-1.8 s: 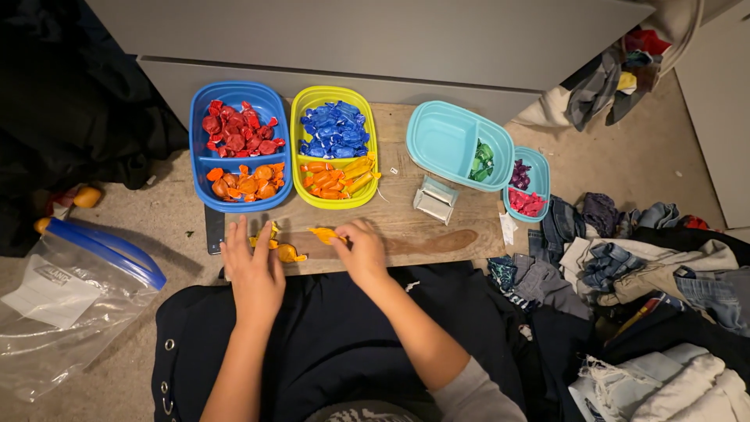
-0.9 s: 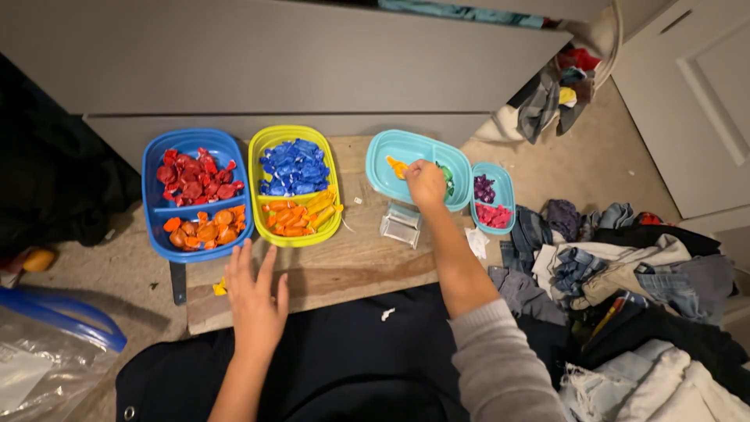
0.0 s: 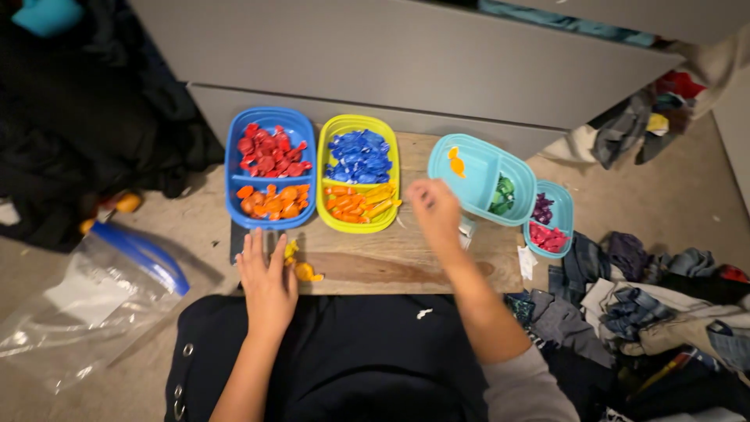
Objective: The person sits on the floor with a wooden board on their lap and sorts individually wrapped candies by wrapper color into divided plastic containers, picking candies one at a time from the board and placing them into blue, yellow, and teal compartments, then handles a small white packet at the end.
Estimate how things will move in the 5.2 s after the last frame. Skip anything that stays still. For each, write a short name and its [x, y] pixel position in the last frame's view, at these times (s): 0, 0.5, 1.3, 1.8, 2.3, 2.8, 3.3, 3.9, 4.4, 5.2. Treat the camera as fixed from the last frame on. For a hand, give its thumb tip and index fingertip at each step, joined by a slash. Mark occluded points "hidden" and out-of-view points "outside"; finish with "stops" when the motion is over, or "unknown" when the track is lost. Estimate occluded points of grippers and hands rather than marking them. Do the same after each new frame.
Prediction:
golden-orange wrapped candy: [306, 272] [288, 276] [347, 249] [446, 168] [456, 167] stops
yellow wrapped candy: [289, 252] [289, 252] [289, 252] [289, 252] [289, 252] [289, 252] [279, 253] [422, 218] [453, 200] [495, 176]
left hand: [290, 265]/[284, 236] [274, 284]/[265, 254] [288, 278]/[278, 249] [313, 268]/[307, 240] [310, 262]/[304, 236] [288, 269]/[273, 237] [286, 261]/[274, 243] [414, 229]/[412, 208] [456, 192]/[459, 175] [507, 218]/[512, 195]
right hand: [415, 193]/[413, 189] [299, 278]/[305, 264] [356, 256]/[360, 251] [450, 169]/[455, 168] [463, 156]/[468, 160] [401, 201]/[400, 199] [318, 268]/[320, 261] [430, 235]/[433, 224] [513, 248]/[520, 234] [557, 271]/[561, 265]

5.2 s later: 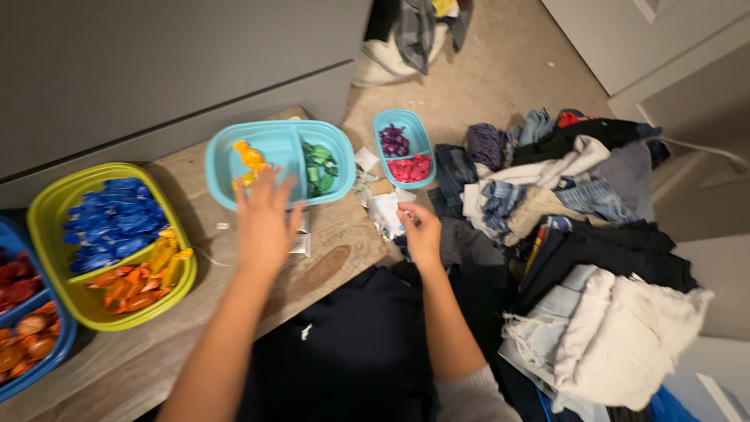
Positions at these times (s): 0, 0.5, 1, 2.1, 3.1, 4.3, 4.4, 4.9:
small white packet: [388, 212] [387, 206] [377, 211] [379, 209] [293, 265] [196, 332] [183, 337] [178, 346]
left hand: [302, 208]/[292, 182] [391, 231]/[384, 197] [382, 228]/[375, 198] [376, 236]/[369, 208] [255, 294]/[248, 274] [173, 348]/[174, 336] [174, 355]/[174, 345] [187, 363]/[181, 356]
right hand: [399, 214]/[401, 206] [399, 204]/[405, 200] [378, 197]/[386, 195] [374, 219]/[378, 198] [288, 263]/[289, 244] [211, 335]/[209, 309] [209, 338]/[206, 305] [199, 357]/[197, 350]

